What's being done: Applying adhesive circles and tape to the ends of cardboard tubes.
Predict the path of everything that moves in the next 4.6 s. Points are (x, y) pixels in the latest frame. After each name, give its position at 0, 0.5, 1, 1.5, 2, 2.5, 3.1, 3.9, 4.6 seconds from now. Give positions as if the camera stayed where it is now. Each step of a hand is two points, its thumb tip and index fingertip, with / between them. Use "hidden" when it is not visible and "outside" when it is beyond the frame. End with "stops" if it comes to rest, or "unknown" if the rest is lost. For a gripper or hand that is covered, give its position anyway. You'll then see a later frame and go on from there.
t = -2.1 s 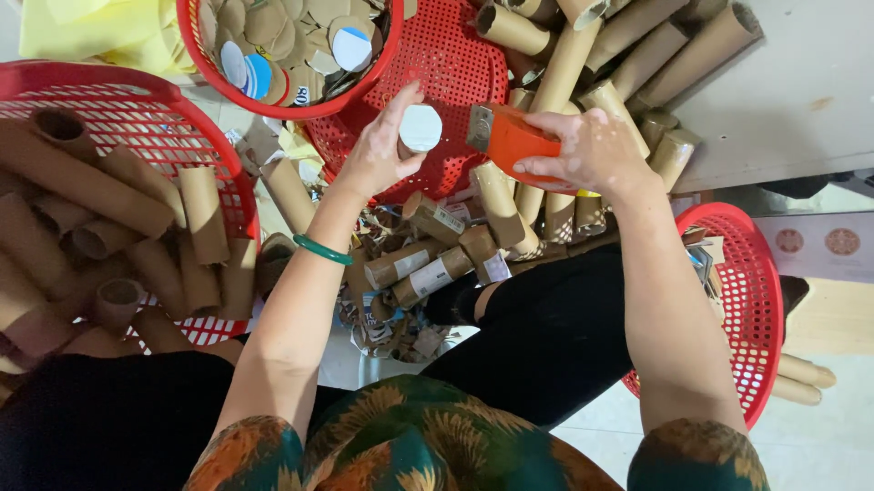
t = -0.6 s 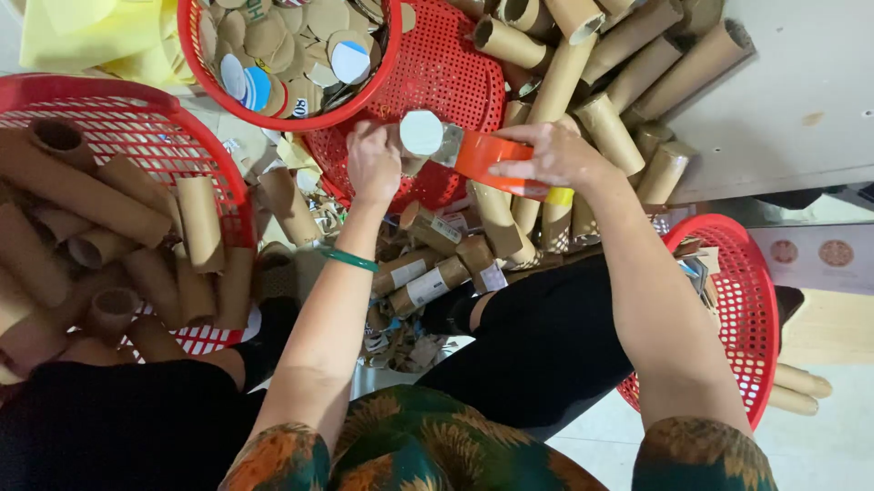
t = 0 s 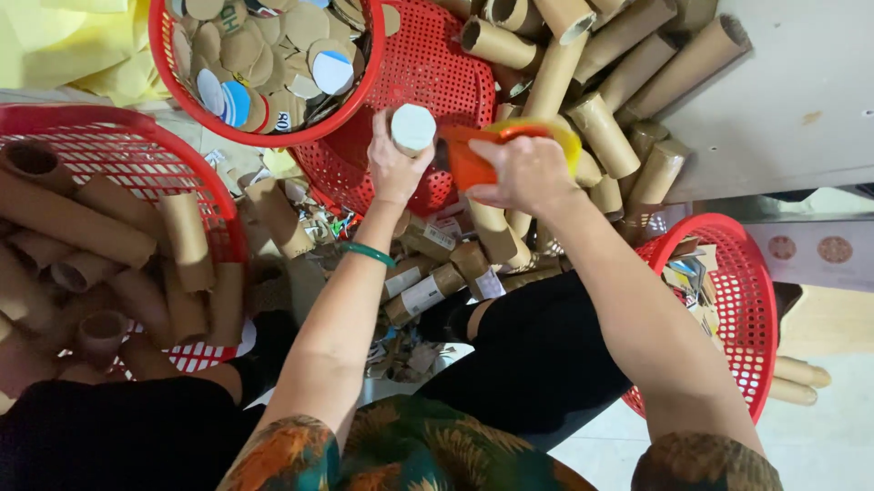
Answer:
orange tape dispenser: (503, 154) (522, 176) (509, 188) (531, 173) (494, 178) (489, 171) (472, 160) (535, 182) (534, 149)
short cardboard tube: (410, 147) (417, 144) (424, 202) (412, 144) (414, 142) (406, 160) (405, 144) (407, 132) (440, 165)
left hand: (431, 141)/(391, 106) (436, 172)/(389, 120) (423, 157)/(418, 151) (417, 175)/(389, 140) (413, 150)/(415, 149) (400, 113)/(400, 115) (390, 133)/(388, 119) (418, 161)/(382, 124) (424, 149)/(459, 152)
right hand: (469, 196)/(478, 141) (512, 180)/(527, 151) (510, 191)/(514, 163) (538, 178)/(545, 152) (509, 193)/(500, 159) (494, 180)/(501, 150) (467, 159)/(482, 138) (537, 185)/(544, 161) (500, 198)/(514, 147)

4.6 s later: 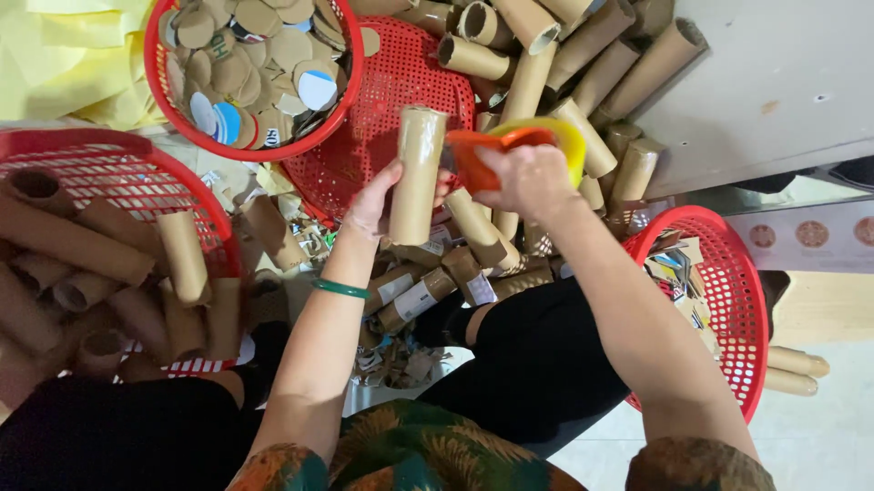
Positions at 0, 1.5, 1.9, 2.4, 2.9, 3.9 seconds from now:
orange tape dispenser: (505, 154) (503, 174) (509, 165) (500, 168) (509, 193) (510, 191)
short cardboard tube: (417, 175) hidden (393, 144) hidden hidden hidden
medium cardboard tube: (273, 232) (273, 232) (273, 232) (273, 232) (263, 223) (361, 146)
left hand: (399, 160)/(435, 161) (391, 177)/(386, 172) (373, 137)/(366, 171) (291, 158)/(296, 164) (299, 226)/(259, 228) (387, 171)/(356, 133)
right hand: (476, 203)/(487, 153) (495, 196)/(498, 150) (502, 186)/(506, 143) (493, 183)/(504, 139) (515, 206)/(518, 164) (522, 205)/(518, 165)

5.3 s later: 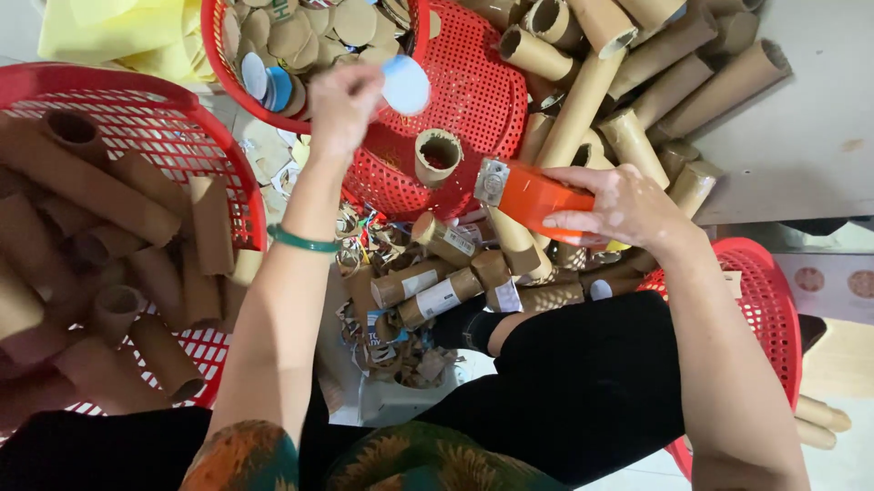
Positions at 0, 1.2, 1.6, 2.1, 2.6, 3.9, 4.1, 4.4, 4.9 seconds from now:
orange tape dispenser: (542, 202) (542, 195) (546, 192) (519, 174) (584, 186) (551, 155) (553, 162) (555, 162) (543, 176)
medium cardboard tube: (436, 158) (435, 165) (432, 166) (430, 172) (430, 172) (431, 156) (418, 153) (431, 163) (430, 160)
white and blue paper circle: (404, 85) (439, 143) (437, 146) (434, 146) (431, 145) (435, 137) (422, 133) (436, 144) (440, 137)
left hand: (380, 79)/(382, 72) (440, 180)/(429, 114) (435, 177)/(434, 120) (421, 124)/(438, 120) (353, 104)/(356, 108) (451, 153)/(425, 114) (438, 155)/(421, 113) (448, 170)/(436, 120) (406, 144)/(385, 110)
right hand: (547, 224)/(551, 175) (547, 217)/(552, 169) (551, 216)/(557, 164) (547, 202)/(533, 146) (610, 205)/(597, 157) (520, 201)/(529, 148) (542, 181)/(557, 132) (546, 178)/(556, 136) (573, 200)/(564, 151)

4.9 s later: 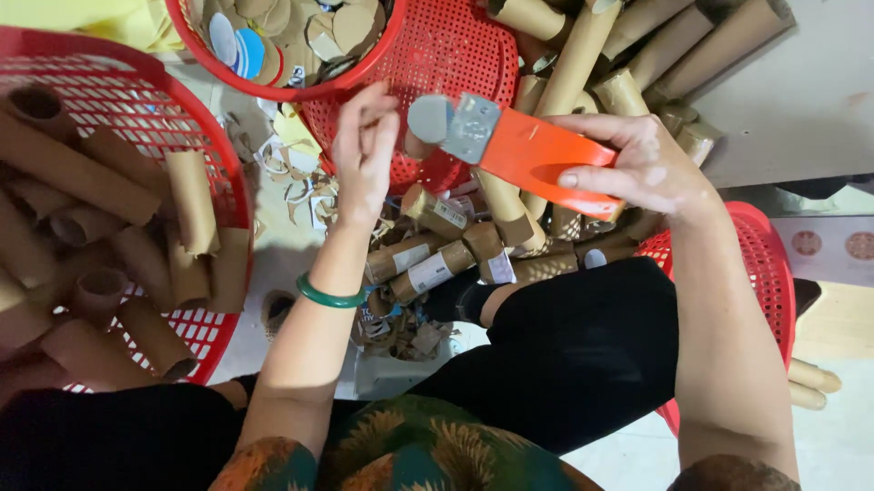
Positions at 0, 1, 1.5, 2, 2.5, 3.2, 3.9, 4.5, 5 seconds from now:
orange tape dispenser: (535, 155) (505, 157) (520, 143) (526, 149) (482, 139) (476, 118) (488, 127) (549, 138) (538, 117)
medium cardboard tube: (422, 143) (422, 143) (437, 117) (420, 125) (410, 114) (406, 134) (424, 119) (417, 114) (437, 147)
white and blue paper circle: (432, 117) (432, 117) (443, 95) hidden hidden hidden hidden hidden hidden
left hand: (392, 123)/(369, 86) (384, 125)/(378, 91) (464, 111)/(427, 85) (437, 133)/(394, 107) (406, 131)/(412, 132) (384, 101)/(369, 99) (433, 160)/(401, 109) (426, 140)/(392, 123) (444, 150)/(441, 134)
right hand: (566, 181)/(557, 128) (501, 162)/(512, 132) (494, 178)/(512, 123) (518, 157)/(534, 122) (496, 153)/(487, 117) (468, 125)/(481, 93) (473, 130)/(492, 100) (544, 145)/(543, 119) (511, 167)/(522, 105)

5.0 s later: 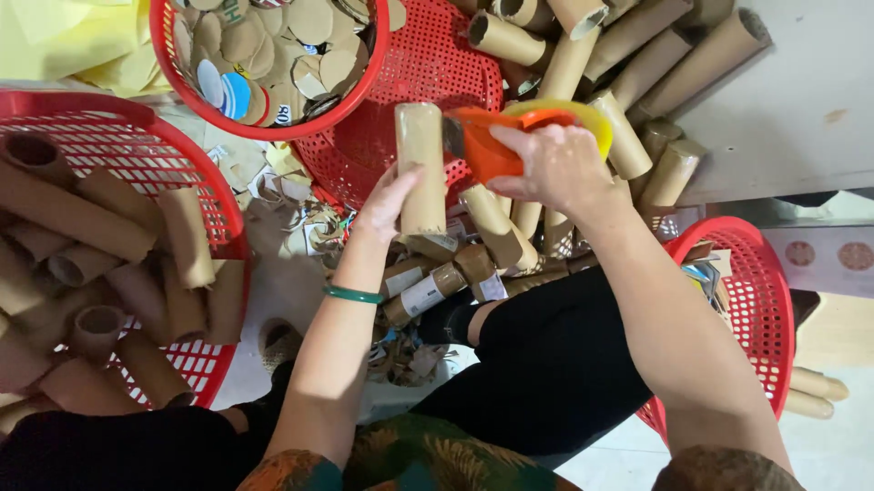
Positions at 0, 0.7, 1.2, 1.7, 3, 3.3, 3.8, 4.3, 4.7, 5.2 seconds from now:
orange tape dispenser: (516, 140) (516, 163) (522, 165) (523, 166) (510, 176) (514, 166) (517, 158) (515, 162) (527, 165) (524, 158)
medium cardboard tube: (421, 169) (402, 126) (412, 160) (393, 154) (376, 17) hidden hidden hidden hidden hidden
white and blue paper circle: hidden (385, 80) (420, 146) hidden hidden hidden hidden hidden hidden hidden
long cardboard tube: (71, 213) (71, 213) (71, 213) (71, 213) (71, 213) (71, 213) (88, 169) (98, 171) (133, 172) (172, 147)
left hand: (427, 174)/(424, 156) (426, 144)/(376, 71) (432, 148)/(418, 120) (382, 138)/(370, 129) (325, 68)/(317, 52) (215, 150)/(213, 143) (157, 185)/(149, 203) (191, 187)/(193, 190) (236, 200)/(231, 207) (247, 159)/(184, 170)
right hand: (492, 191)/(499, 129) (508, 191)/(518, 137) (513, 191)/(522, 141) (516, 187)/(524, 136) (502, 188)/(510, 143) (506, 170)/(520, 129) (512, 153)/(519, 126) (517, 167)/(514, 149) (523, 169)/(529, 135) (521, 168)/(528, 121)

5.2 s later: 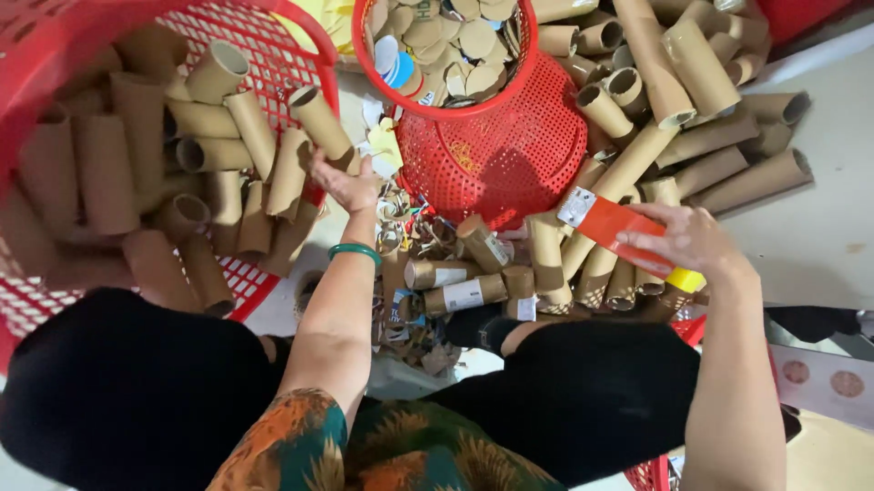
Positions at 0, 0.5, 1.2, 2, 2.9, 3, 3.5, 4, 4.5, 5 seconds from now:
orange tape dispenser: (625, 235) (604, 212) (609, 218) (614, 223) (616, 224) (615, 226) (623, 234) (626, 234) stops
long cardboard tube: (324, 127) (408, 170) (545, 143) (548, 167) stops
brown cardboard circle: hidden hidden hidden hidden hidden hidden hidden (447, 68) (543, 147) (547, 154)
left hand: (370, 158)/(319, 149) (415, 168)/(382, 152) (542, 166)/(527, 115) (535, 203)/(530, 142) (531, 213)/(529, 140) (530, 213)/(525, 139) (414, 86)/(403, 59) (417, 67)/(420, 57) (525, 133)/(530, 126) (529, 138)/(534, 128)
right hand: (625, 241)/(635, 207) (603, 223)/(615, 188) (610, 225)/(617, 193) (611, 233)/(623, 202) (611, 232)/(624, 203) (612, 232)/(623, 204) (616, 242)/(628, 212) (621, 243)/(633, 211) stops

